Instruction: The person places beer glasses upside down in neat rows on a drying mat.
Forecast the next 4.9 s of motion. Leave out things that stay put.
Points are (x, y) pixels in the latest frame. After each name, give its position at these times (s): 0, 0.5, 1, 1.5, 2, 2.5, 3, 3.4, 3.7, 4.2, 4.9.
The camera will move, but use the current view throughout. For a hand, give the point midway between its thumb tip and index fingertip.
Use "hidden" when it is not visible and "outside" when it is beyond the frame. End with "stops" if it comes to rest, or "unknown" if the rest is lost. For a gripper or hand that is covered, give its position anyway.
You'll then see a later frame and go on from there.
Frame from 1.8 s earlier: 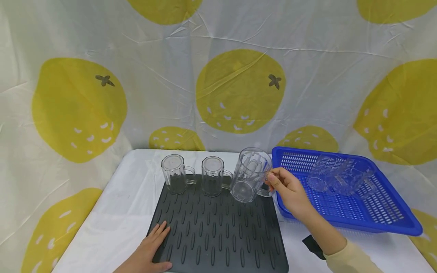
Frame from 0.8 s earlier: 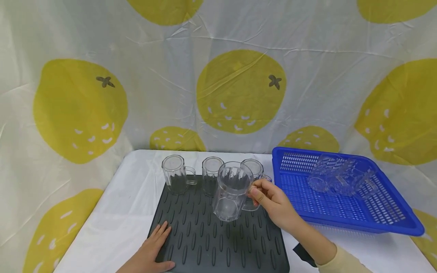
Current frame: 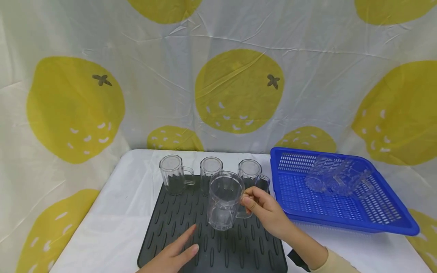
clear beer mug: (224, 201) (222, 204) (218, 216) (216, 237) (216, 234) (211, 231) (211, 226) (209, 223) (204, 222) (190, 221) (169, 218)
left hand: (201, 234) (216, 230) (219, 216) (222, 214) (220, 212) (215, 205) (216, 209) (213, 211) (208, 209) (194, 208) (173, 206)
right hand: (247, 201) (246, 205) (243, 221) (245, 245) (242, 244) (246, 215) (238, 205) (231, 209) (226, 212) (209, 215) (187, 215)

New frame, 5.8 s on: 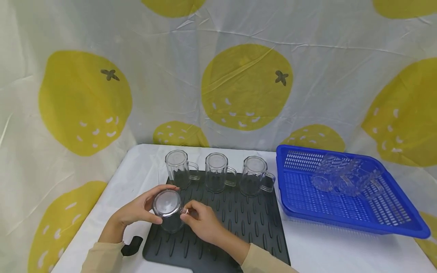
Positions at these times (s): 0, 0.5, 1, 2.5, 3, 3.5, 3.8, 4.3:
left hand: (172, 204) (173, 203) (168, 195) (160, 221) (164, 230) (165, 234) stops
right hand: (185, 216) (186, 215) (189, 214) (249, 187) (301, 167) (335, 162) (349, 165) (356, 170)

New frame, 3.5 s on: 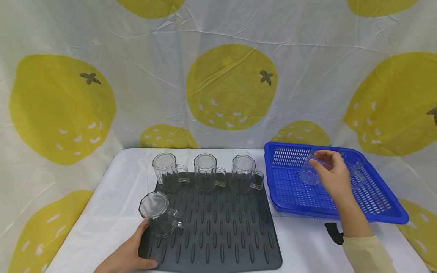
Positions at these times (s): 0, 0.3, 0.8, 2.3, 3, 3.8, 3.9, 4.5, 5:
right hand: (320, 156) (333, 159) (340, 163) (333, 172) (333, 172) (335, 169) (337, 169) (338, 163) (337, 159)

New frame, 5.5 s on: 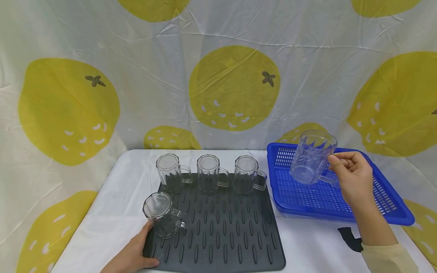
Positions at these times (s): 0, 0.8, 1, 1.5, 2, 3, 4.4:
clear beer mug: (312, 157) (291, 162) (285, 164) (269, 171) (256, 178) (233, 190) (225, 194)
left hand: (160, 242) (160, 241) (161, 241) (160, 241) (161, 241) (160, 241) (195, 231)
right hand: (337, 158) (320, 162) (315, 163) (297, 168) (282, 174) (257, 184) (248, 188)

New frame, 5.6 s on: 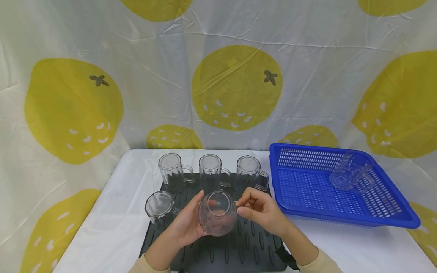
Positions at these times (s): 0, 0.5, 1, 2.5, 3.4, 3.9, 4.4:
clear beer mug: (218, 213) (218, 222) (218, 223) (212, 208) (211, 217) stops
left hand: (215, 198) (225, 199) (220, 200) (216, 209) (215, 216) (215, 212) (216, 208)
right hand: (243, 209) (244, 219) (245, 223) (245, 201) (234, 206) (234, 208) (232, 210)

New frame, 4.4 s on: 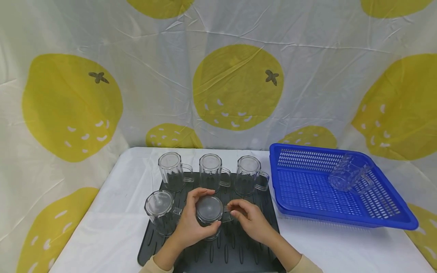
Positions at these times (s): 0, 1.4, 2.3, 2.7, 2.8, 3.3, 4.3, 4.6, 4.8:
left hand: (217, 207) (188, 223) (131, 221) (133, 224) (136, 226) (158, 235) (163, 242) stops
right hand: (232, 210) (275, 182) (332, 161) (346, 159) (349, 159) (362, 160) (373, 164) (384, 165) (385, 168)

